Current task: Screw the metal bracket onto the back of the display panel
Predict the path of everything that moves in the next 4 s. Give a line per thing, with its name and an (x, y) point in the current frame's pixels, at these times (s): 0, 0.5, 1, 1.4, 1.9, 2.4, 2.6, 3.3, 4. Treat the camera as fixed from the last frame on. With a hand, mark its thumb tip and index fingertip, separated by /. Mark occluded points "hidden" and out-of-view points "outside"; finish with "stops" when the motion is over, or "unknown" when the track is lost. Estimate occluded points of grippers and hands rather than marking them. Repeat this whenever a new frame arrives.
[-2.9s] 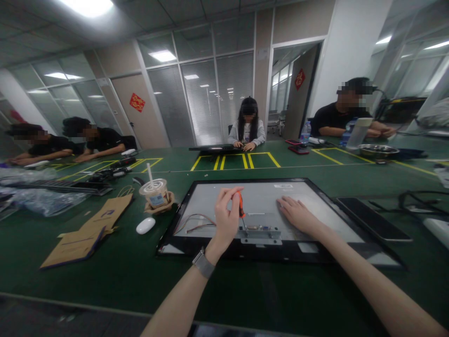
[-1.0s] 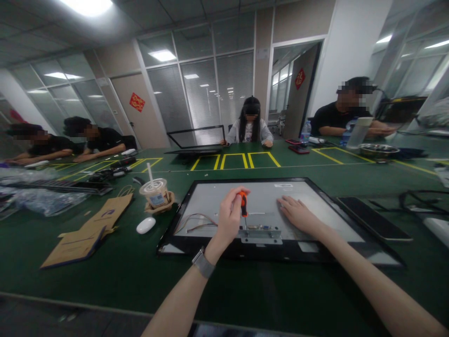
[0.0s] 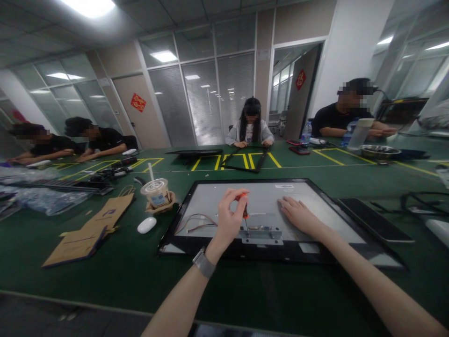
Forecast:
left hand: (245, 197)/(249, 193) (240, 193)/(246, 188) (236, 192)/(242, 192) (239, 192)/(245, 192) (243, 194)/(247, 193) (241, 193)/(246, 195) (238, 192)/(245, 191) (243, 194)/(247, 193) (244, 192)/(249, 189)
right hand: (283, 208)/(278, 201) (283, 208)/(278, 201) (284, 208)/(278, 201) (283, 208)/(278, 201) (283, 209)/(279, 203) (284, 209)/(279, 202) (284, 209)/(278, 202) (284, 209)/(278, 203) (293, 222)/(288, 213)

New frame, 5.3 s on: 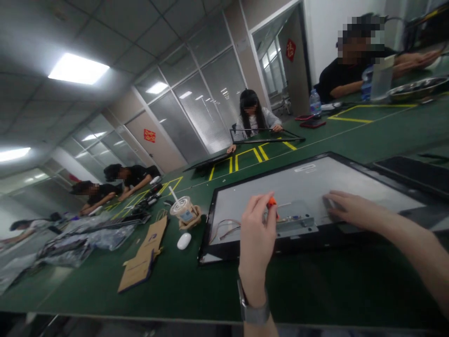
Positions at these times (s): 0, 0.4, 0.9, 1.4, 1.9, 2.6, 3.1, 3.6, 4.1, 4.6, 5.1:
orange and black screwdriver: (274, 208) (267, 206) (265, 205) (264, 209) (263, 208) (266, 208) stops
left hand: (272, 207)/(276, 193) (262, 199)/(264, 191) (262, 197)/(266, 189) (260, 198)/(261, 191) (257, 199)/(257, 189) (262, 200)/(265, 191) (257, 199)/(260, 188) (258, 199)/(260, 189) stops

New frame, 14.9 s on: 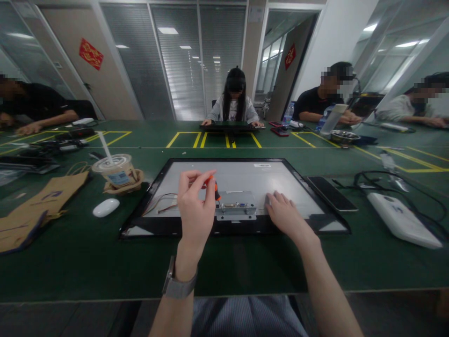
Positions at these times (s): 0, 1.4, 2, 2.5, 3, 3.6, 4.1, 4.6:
left hand: (212, 179)/(217, 173) (221, 184)/(224, 177) (223, 190)/(224, 169) (223, 189)/(221, 166) (225, 192)/(225, 171) (224, 192)/(224, 171) (224, 192)/(225, 172) (220, 183)/(224, 172)

